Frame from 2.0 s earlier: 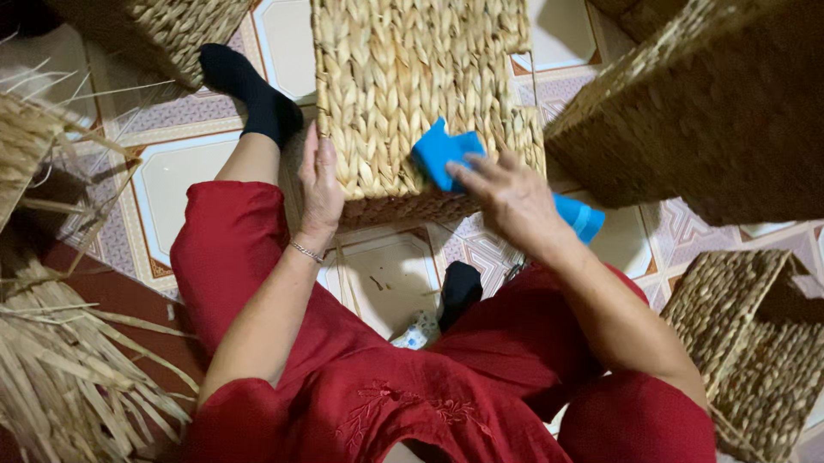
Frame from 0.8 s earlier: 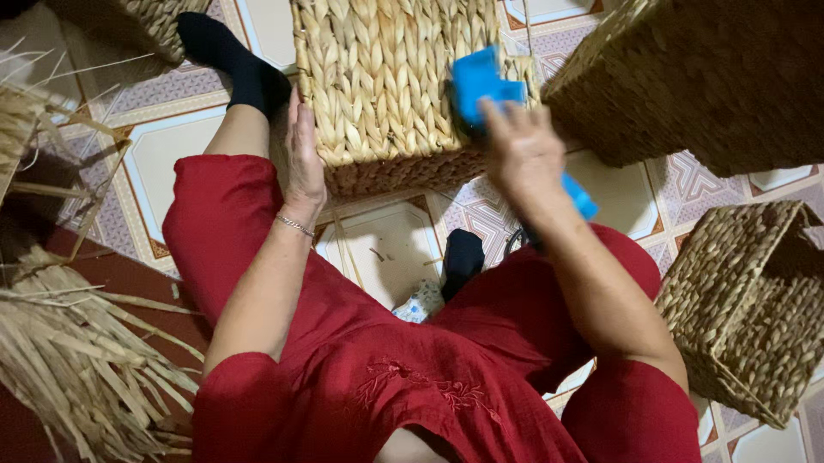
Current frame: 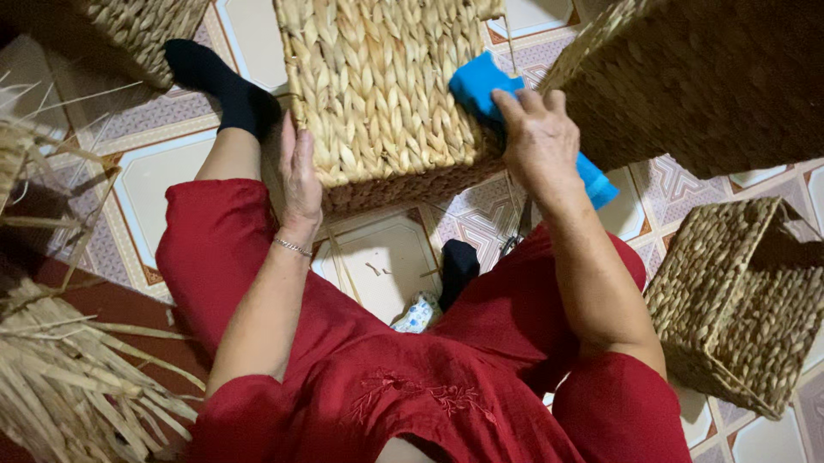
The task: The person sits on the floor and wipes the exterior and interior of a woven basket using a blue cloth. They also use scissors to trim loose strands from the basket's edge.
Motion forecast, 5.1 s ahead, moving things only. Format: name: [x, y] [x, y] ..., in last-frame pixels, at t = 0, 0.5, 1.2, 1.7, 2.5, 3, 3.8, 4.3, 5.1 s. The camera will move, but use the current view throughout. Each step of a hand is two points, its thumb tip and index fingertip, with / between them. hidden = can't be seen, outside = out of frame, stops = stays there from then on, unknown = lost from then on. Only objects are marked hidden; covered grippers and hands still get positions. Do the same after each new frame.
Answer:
woven rectangular basket: [393, 93] [404, 70] [410, 75] [399, 91] [402, 97] [401, 73] [372, 61] [392, 51] [387, 57]
blue cloth: [502, 105] [371, 107] [380, 167] [529, 117] [545, 90] [397, 15] [486, 23] [375, 147] [374, 147]
left hand: [303, 133]/[296, 105] [309, 132]/[307, 102] [308, 134]/[306, 107] [371, 172]/[321, 105] [333, 133]/[290, 88] [299, 22]/outside [312, 33]/[237, 10] [322, 73]/[254, 48] [326, 103]/[271, 88]
right hand: [518, 128]/[497, 95] [392, 126]/[354, 100] [408, 193]/[367, 172] [546, 139]/[534, 108] [552, 60]/[583, 15] [413, 50]/[397, 14] [496, 77]/[489, 19] [398, 178]/[361, 157] [392, 182]/[361, 149]

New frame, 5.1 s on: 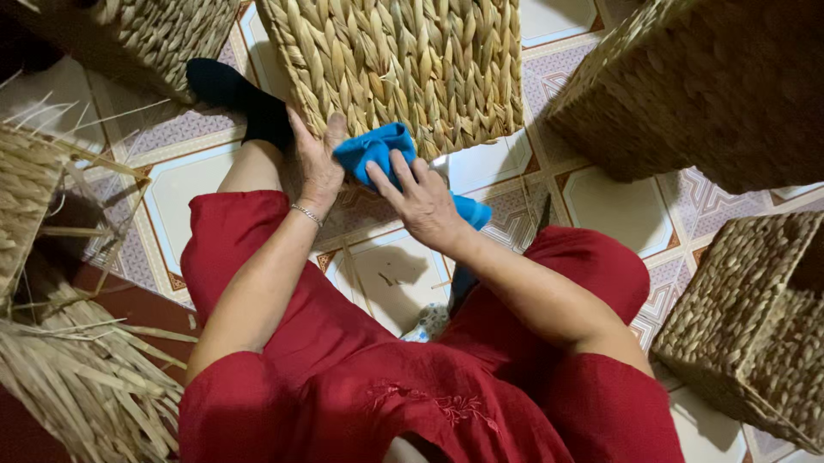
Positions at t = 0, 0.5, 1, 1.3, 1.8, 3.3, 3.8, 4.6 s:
woven rectangular basket: [402, 71] [392, 80] [392, 67] [394, 71] [406, 58] [450, 62] [424, 92] [393, 78]
blue cloth: [386, 161] [489, 99] [407, 133] [501, 79] [391, 132] [386, 137] [472, 39] [494, 87]
left hand: [340, 118]/[290, 103] [334, 104]/[286, 89] [318, 107]/[287, 98] [325, 108]/[291, 98] [331, 118]/[298, 105] [396, 160]/[366, 129] [386, 162]/[329, 137] [339, 117]/[290, 102]
right hand: [404, 195]/[373, 163] [490, 140]/[486, 92] [433, 162]/[400, 134] [503, 110]/[511, 61] [407, 161]/[380, 136] [406, 164]/[369, 146] [495, 50]/[453, 16] [504, 126]/[489, 79]

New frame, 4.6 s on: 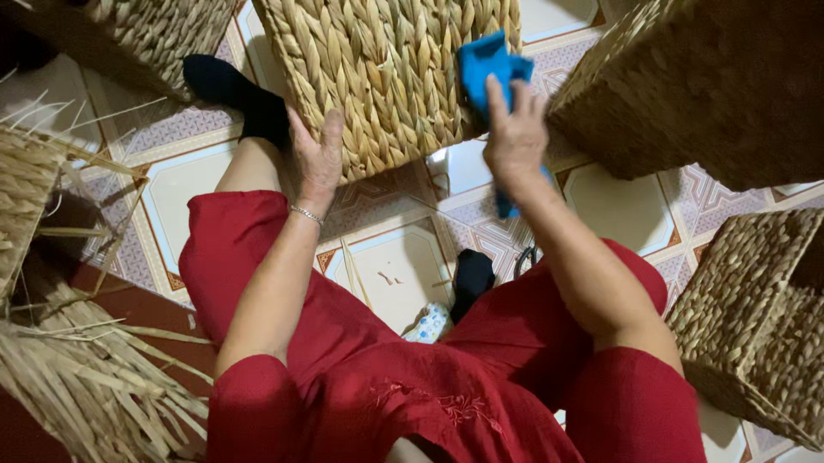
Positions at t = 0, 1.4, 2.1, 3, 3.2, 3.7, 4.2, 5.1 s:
woven rectangular basket: [393, 75] [387, 55] [386, 48] [407, 62] [403, 63] [398, 66] [393, 75] [397, 68]
blue cloth: [494, 84] [396, 110] [518, 87] [350, 118] [445, 78] [522, 94] [502, 69] [430, 63]
left hand: [338, 115]/[289, 99] [326, 99]/[278, 83] [334, 98]/[283, 72] [356, 131]/[299, 76] [369, 138]/[300, 69] [358, 131]/[326, 118] [326, 87]/[272, 83] [340, 84]/[285, 50]
right hand: [505, 123]/[489, 75] [416, 141]/[387, 112] [524, 65]/[535, 30] [375, 134]/[345, 116] [467, 94]/[450, 72] [532, 67]/[552, 35] [524, 43]/outside [425, 99]/[434, 60]

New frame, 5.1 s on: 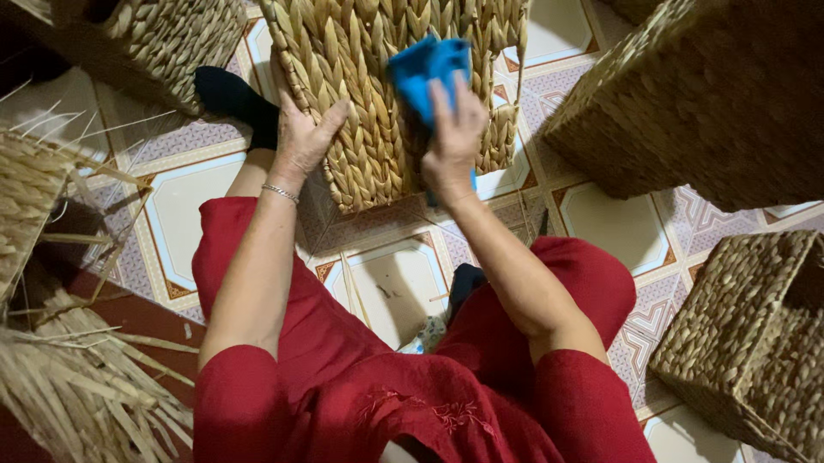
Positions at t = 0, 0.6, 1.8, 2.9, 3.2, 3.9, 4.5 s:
woven rectangular basket: [399, 87] [394, 91] [400, 79] [414, 76] stops
blue cloth: [431, 84] [464, 117] [385, 145] [425, 143] stops
left hand: [344, 101]/[292, 68] [340, 89]/[278, 67] [298, 86]/[298, 69] [340, 101]/[305, 84] [342, 103]/[303, 87] [351, 133]/[339, 111] [352, 119]/[343, 117]
right hand: [426, 117]/[435, 81] [471, 149]/[469, 112] [398, 174]/[384, 143] [422, 176]/[419, 141] [423, 180]/[420, 144] stops

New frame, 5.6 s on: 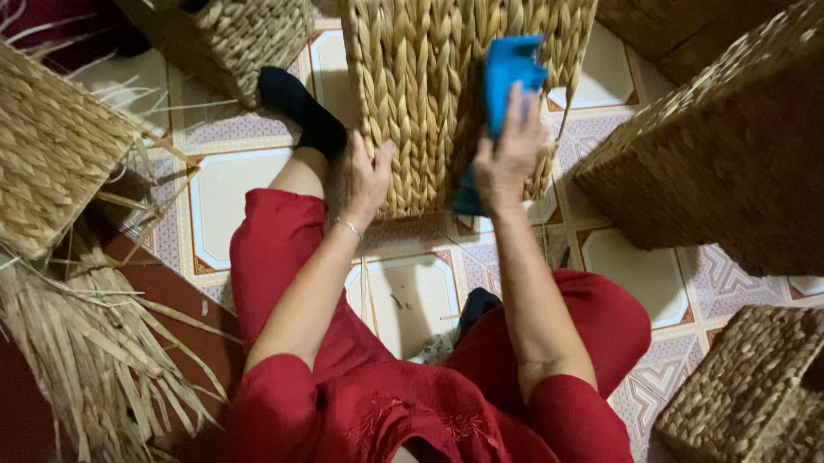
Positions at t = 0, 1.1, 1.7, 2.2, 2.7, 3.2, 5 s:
woven rectangular basket: [457, 93] [442, 95] [421, 77] [414, 83] [429, 64] [428, 73] hidden
blue cloth: [507, 93] [420, 172] [494, 143] [435, 141] [391, 131] [550, 140] [444, 196]
left hand: [392, 141]/[360, 124] [378, 102]/[334, 86] [371, 79]/[322, 60] [355, 66]/[326, 51] [377, 57]/[318, 34] [371, 88]/[324, 58] unknown
right hand: [494, 128]/[514, 92] [425, 201]/[408, 176] [480, 177]/[497, 132] [439, 173]/[435, 141] [400, 166]/[383, 130] [554, 142]/[591, 114] [435, 180]/[442, 160]

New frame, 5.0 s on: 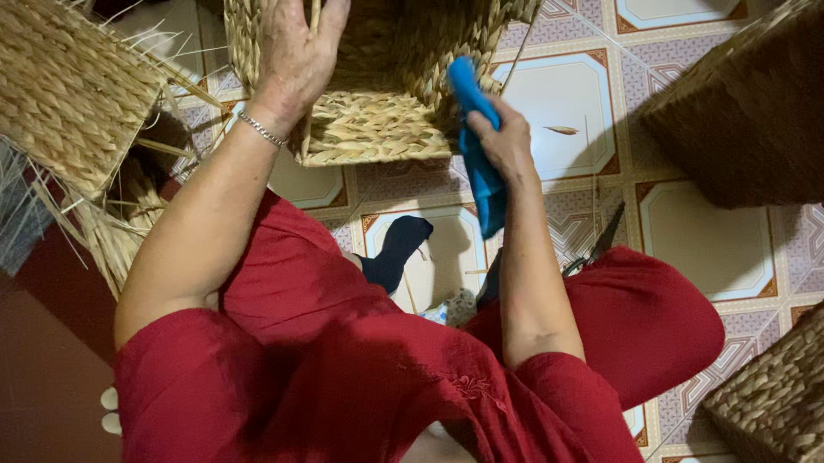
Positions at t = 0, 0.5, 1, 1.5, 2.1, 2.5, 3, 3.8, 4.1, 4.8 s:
woven rectangular basket: hidden hidden hidden [399, 26] [389, 25] [395, 30] [387, 22] [383, 8] [377, 9] [402, 35]
blue cloth: [476, 141] [377, 144] [433, 123] [372, 179] [403, 85] [404, 135] [396, 159] [384, 148] [425, 43] [482, 30]
right hand: [466, 123]/[477, 100] [375, 160]/[372, 134] [424, 138]/[434, 101] [335, 141]/[321, 100] [398, 110]/[412, 60] [391, 129]/[402, 109] [354, 98]/[355, 66] [355, 115]/[342, 90] outside outside

